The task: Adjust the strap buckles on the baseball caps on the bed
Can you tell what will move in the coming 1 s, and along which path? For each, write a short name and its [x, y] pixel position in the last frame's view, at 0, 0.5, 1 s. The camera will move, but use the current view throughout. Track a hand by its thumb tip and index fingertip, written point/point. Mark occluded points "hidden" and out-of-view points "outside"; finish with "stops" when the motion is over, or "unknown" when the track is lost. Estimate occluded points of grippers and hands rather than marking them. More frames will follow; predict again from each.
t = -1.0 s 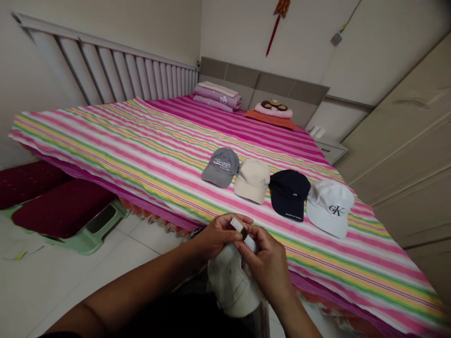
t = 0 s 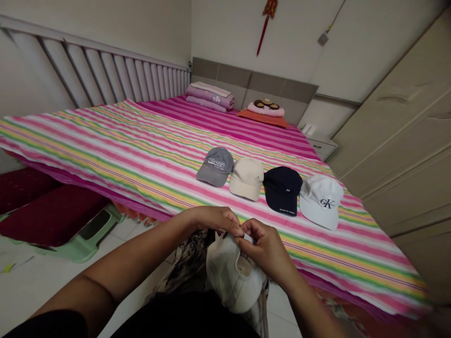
pale white cap with small polo logo: [235, 272] [240, 269] [251, 272]
left hand: [242, 232]/[240, 231] [239, 221]/[238, 227] [235, 203]/[239, 225]
right hand: [238, 238]/[242, 235] [266, 237]/[261, 244] [280, 215]/[277, 228]

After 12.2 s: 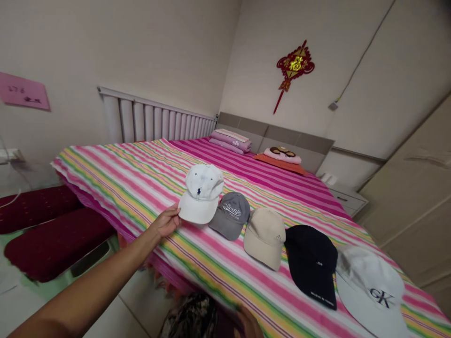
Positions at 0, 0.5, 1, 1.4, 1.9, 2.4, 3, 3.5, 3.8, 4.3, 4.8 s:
left hand: [182, 210]/[185, 197] [186, 206]/[185, 199] [194, 213]/[189, 208] [195, 212]/[191, 206] [195, 214]/[193, 209] [196, 217]/[194, 216] [197, 218]/[195, 217] [223, 231]/[225, 232] [226, 235]/[222, 234] [207, 225]/[208, 227] [196, 218]/[194, 215]

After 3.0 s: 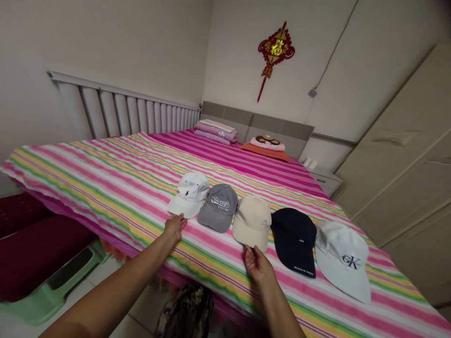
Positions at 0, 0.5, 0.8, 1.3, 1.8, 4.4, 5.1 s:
left hand: [183, 214]/[181, 213] [211, 223]/[213, 224] [214, 227]/[210, 226] [194, 219]/[196, 221] [183, 213]/[181, 211] [210, 283]/[209, 267] outside

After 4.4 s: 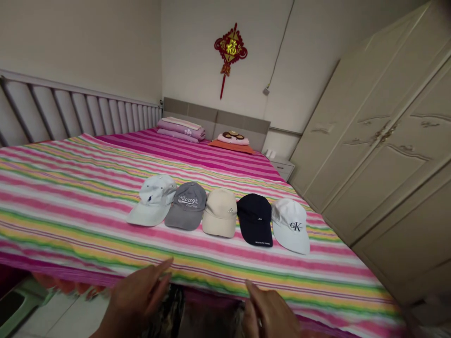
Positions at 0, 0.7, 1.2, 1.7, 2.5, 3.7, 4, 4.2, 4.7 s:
white CK baseball cap: [291, 224] [291, 225] [292, 234] outside outside outside outside outside [182, 297]
left hand: [168, 278]/[166, 264] [189, 331]/[185, 336] [211, 272]/[218, 272] [208, 274]/[211, 269] [218, 303]/[223, 296] [195, 255]/[193, 260] [184, 260]/[191, 261] [172, 289]/[186, 294] [145, 329]/[158, 308]

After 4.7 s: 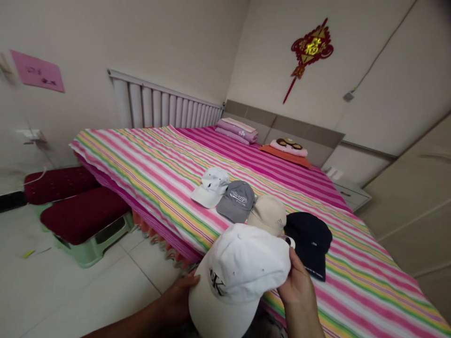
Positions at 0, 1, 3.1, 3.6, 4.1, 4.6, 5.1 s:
white CK baseball cap: [238, 273] [180, 186] [191, 175] stops
dark navy baseball cap: [310, 241] [310, 241] [310, 241] [317, 247] [284, 316] outside outside
left hand: [202, 281]/[212, 272] [170, 204]/[176, 198] [178, 180]/[175, 177] [240, 268]/[241, 266] [275, 274]/[280, 265] [294, 294]/[295, 299] [294, 305]/[290, 304]
right hand: [284, 243]/[282, 238] [225, 235]/[222, 239] [318, 277]/[318, 276] [325, 284]/[322, 278] [309, 334]/[294, 319] [318, 314]/[311, 317] [315, 319]/[307, 325]

